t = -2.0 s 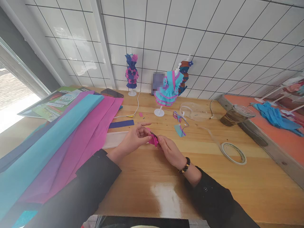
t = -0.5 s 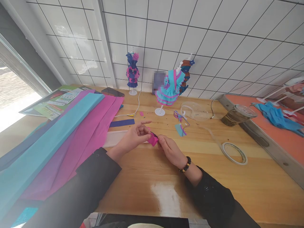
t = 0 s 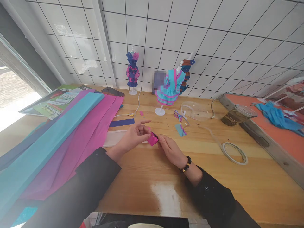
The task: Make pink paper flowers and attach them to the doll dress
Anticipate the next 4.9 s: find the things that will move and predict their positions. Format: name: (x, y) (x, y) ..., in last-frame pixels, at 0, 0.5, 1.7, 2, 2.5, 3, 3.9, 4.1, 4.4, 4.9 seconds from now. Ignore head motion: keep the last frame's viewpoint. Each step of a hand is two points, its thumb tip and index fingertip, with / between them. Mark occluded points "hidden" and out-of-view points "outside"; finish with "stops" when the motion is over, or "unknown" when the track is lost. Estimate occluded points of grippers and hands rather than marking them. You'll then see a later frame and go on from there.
black thread snips: (156, 136) (161, 133) (166, 133) stops
left hand: (152, 135)/(152, 122) (151, 134)/(150, 120) (156, 136)/(157, 137) (156, 138)/(155, 140) (156, 137)/(156, 140) (154, 137)/(157, 138) stops
right hand: (159, 136)/(160, 147) (164, 131)/(157, 137) (157, 136)/(157, 137) (158, 135)/(157, 138) (159, 133)/(161, 141) (156, 139)/(156, 139) (158, 134)/(157, 138) (157, 135)/(156, 139) stops

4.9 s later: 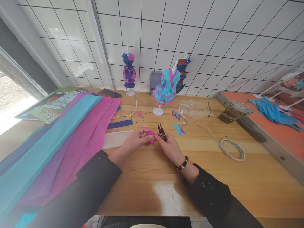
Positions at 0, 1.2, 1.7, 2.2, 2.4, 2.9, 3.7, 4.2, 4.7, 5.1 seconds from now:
small pink paper piece: (151, 136) (146, 130) (148, 133) (149, 133) (149, 133) (149, 134) stops
black thread snips: (162, 133) (155, 140) stops
left hand: (154, 137)/(154, 137) (149, 131)/(150, 132) (152, 135)/(153, 138) (152, 135)/(152, 139) (152, 135)/(151, 140) (152, 135)/(151, 139) (152, 136)/(151, 140) (151, 137)/(150, 140) stops
right hand: (155, 135)/(154, 140) (156, 134)/(152, 143) (156, 133)/(155, 143) (156, 134)/(155, 144) (156, 133)/(156, 144) (157, 134)/(156, 144) (156, 135)/(156, 145) stops

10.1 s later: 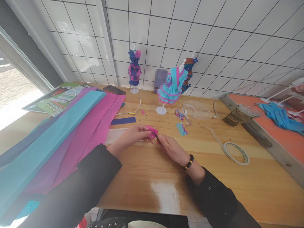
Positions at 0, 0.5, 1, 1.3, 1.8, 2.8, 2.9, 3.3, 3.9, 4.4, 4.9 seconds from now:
left hand: (154, 133)/(154, 136) (152, 130)/(152, 134) (152, 130)/(152, 133) (152, 129)/(151, 133) (154, 134)/(153, 137) (152, 131)/(155, 132) (152, 131)/(155, 130) (154, 135)/(154, 127) stops

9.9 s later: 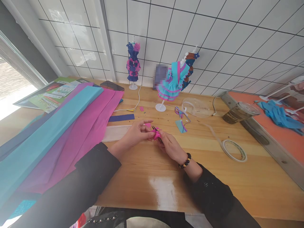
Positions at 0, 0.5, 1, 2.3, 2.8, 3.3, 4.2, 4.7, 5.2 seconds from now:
small pink paper piece: (156, 134) (156, 135) (156, 136) (154, 136) (154, 137) (154, 137) (153, 137) (153, 137) (152, 140)

